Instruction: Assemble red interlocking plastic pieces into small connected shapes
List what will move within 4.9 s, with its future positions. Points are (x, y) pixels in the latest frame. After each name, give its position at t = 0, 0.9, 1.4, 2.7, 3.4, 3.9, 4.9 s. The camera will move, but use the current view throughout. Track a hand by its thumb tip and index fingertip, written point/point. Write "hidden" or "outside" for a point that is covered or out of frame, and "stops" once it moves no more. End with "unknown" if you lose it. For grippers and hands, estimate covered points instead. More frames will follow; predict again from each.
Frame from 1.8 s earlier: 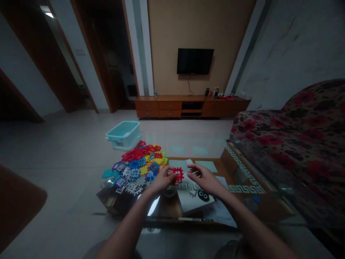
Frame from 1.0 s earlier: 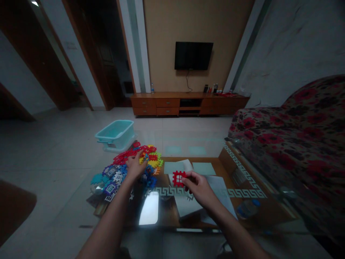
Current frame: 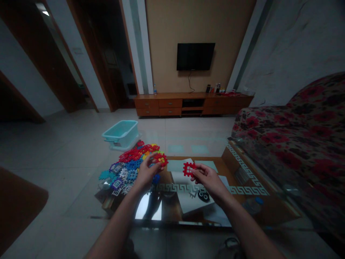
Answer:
red square interlocking piece: (189, 170) (185, 171) (183, 177) (181, 180) (181, 181) (180, 178) (178, 175)
red square interlocking piece: (160, 160) (179, 172) (180, 177) (180, 180) (180, 181) (178, 178) (177, 175)
left hand: (163, 163)/(157, 156) (181, 178)/(179, 167) (185, 190)/(184, 168) (181, 189)/(183, 172) unknown
right hand: (191, 170)/(190, 168) (188, 171)/(188, 168) (184, 178)/(183, 174) (180, 187)/(178, 185) (181, 188)/(179, 190) (180, 187)/(177, 186) (177, 184)/(176, 186)

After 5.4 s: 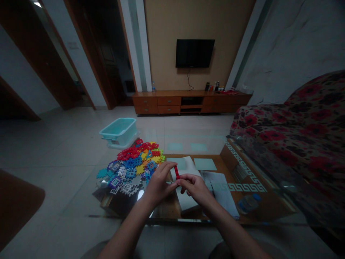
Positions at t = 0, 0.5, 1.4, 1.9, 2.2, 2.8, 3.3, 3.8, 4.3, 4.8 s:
red square interlocking piece: (177, 173) (182, 167) (180, 169) (177, 169) (177, 175) (177, 182) (181, 177) (184, 178) (183, 184) (182, 185)
red square interlocking piece: (176, 173) (182, 167) (180, 169) (177, 169) (177, 176) (177, 183) (181, 178) (184, 178) (183, 184) (182, 185)
left hand: (177, 180)/(178, 166) (176, 180)/(174, 159) (179, 172)/(181, 177) (175, 170)/(175, 176) (173, 177)/(171, 180) (174, 182)/(172, 186) (175, 175)/(175, 179) (176, 185)/(177, 177) (176, 192)/(178, 184) (177, 192)/(179, 187)
right hand: (176, 180)/(176, 181) (183, 175)/(185, 171) (185, 179)/(186, 172) (183, 180)/(186, 170) (187, 180)/(182, 169) (188, 188)/(182, 177) (190, 181)/(187, 173) (191, 181)/(189, 175) (191, 186)/(187, 181) (190, 185)/(186, 180)

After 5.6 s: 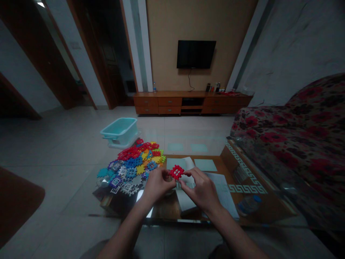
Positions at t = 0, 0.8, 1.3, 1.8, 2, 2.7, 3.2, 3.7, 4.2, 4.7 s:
red square interlocking piece: (177, 172) (177, 172) (177, 172) (177, 171) (180, 168) (216, 149) stops
red square interlocking piece: (177, 173) (177, 173) (177, 173) (177, 172) (180, 169) (216, 150) stops
left hand: (175, 180)/(173, 179) (174, 180)/(171, 178) (174, 181)/(171, 178) (174, 179)/(171, 177) (174, 177)/(172, 170) (180, 178)/(182, 170) (186, 175)/(186, 170) stops
right hand: (184, 180)/(184, 176) (182, 181)/(184, 176) (183, 180)/(185, 176) (183, 180)/(184, 175) (185, 176)/(187, 171) (217, 153)/(221, 153) stops

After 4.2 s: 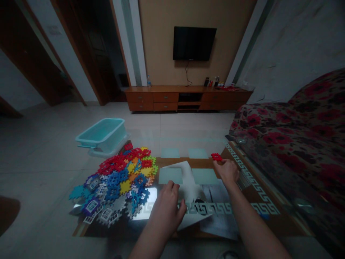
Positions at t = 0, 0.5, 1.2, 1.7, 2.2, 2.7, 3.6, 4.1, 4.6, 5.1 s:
left hand: (182, 201)/(182, 192) (181, 200)/(183, 193) (181, 200)/(183, 193) (182, 201)/(183, 193) (181, 200)/(183, 195) (182, 201)/(182, 194) (172, 205)/(172, 196) (146, 187)/(146, 176) (122, 173)/(115, 163) (121, 172)/(117, 164)
right hand: (216, 161)/(222, 162) (216, 161)/(222, 162) (216, 161)/(222, 162) (215, 161)/(222, 162) (216, 161)/(222, 162) (216, 161)/(222, 162) (225, 166)/(224, 164) (208, 182)/(206, 180) (199, 191)/(199, 190) (201, 192)/(201, 191)

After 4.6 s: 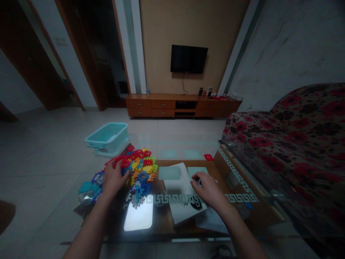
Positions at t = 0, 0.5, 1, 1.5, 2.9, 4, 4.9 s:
red square interlocking piece: hidden hidden hidden hidden hidden (172, 181) (181, 175)
left hand: (128, 169)/(121, 161) (126, 169)/(122, 162) (129, 169)/(126, 162) (134, 171)/(132, 163) (122, 166)/(124, 161) (167, 181)/(162, 176) (162, 180)/(156, 168)
right hand: (193, 181)/(193, 180) (194, 182)/(195, 181) (194, 182)/(195, 182) (194, 183)/(194, 183) (194, 183)/(195, 183) (179, 185)/(177, 182) (184, 179)/(184, 178)

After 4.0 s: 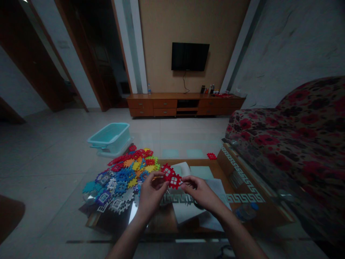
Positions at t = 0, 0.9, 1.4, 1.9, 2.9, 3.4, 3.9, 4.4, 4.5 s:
red square interlocking piece: (174, 181) (184, 175) (184, 181) (180, 179) (177, 182) (176, 183) (177, 185) stops
red square interlocking piece: (167, 172) (164, 177) (167, 179) (170, 183) (175, 183) (175, 183) (175, 185) stops
left hand: (169, 181)/(164, 176) (164, 180)/(158, 168) (171, 187)/(164, 172) (171, 185)/(168, 177) (176, 190)/(176, 176) (177, 191)/(175, 177) (179, 195)/(174, 179) stops
right hand: (181, 185)/(180, 182) (186, 179)/(186, 178) (184, 177)/(184, 177) (181, 180)/(183, 179) (178, 183)/(177, 181) (178, 185)/(177, 180) (178, 186)/(177, 186) stops

